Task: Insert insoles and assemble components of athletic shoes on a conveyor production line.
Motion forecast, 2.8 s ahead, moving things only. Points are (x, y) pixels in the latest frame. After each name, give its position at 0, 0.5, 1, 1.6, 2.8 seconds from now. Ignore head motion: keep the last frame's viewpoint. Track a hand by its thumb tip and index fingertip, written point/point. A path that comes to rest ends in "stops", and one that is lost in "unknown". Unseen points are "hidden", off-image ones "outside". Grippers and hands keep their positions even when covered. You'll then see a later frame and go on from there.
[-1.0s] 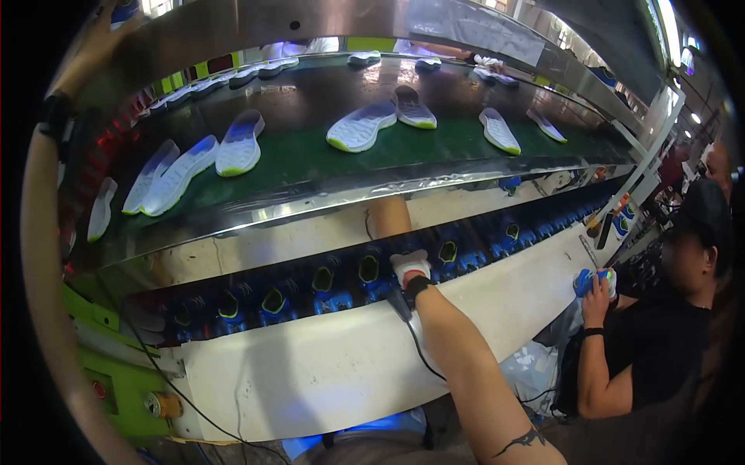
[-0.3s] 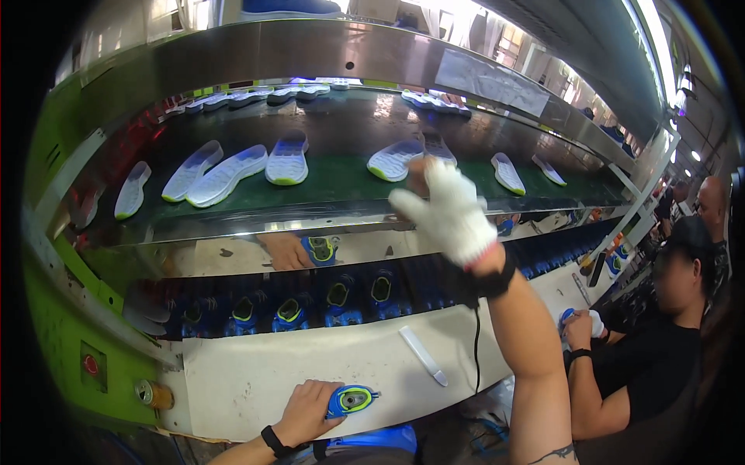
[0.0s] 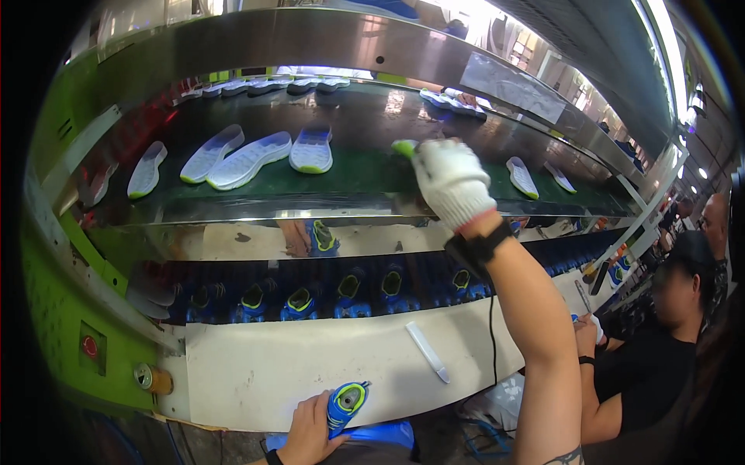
blue shoe upper on a last: (345, 407) (338, 383) (337, 400) (347, 399) (321, 398)
white and lime-green shoe sole: (410, 149) (387, 378) (358, 420) (361, 414) (327, 418)
left hand: (345, 437)/(330, 395) (339, 413)/(328, 389) (348, 415)/(339, 392) (370, 426)/(339, 414) (317, 389)/(309, 397)
right hand: (421, 161)/(432, 158) (407, 358)/(403, 352) (375, 407)/(373, 407) (362, 418)/(382, 406) (322, 428)/(334, 409)

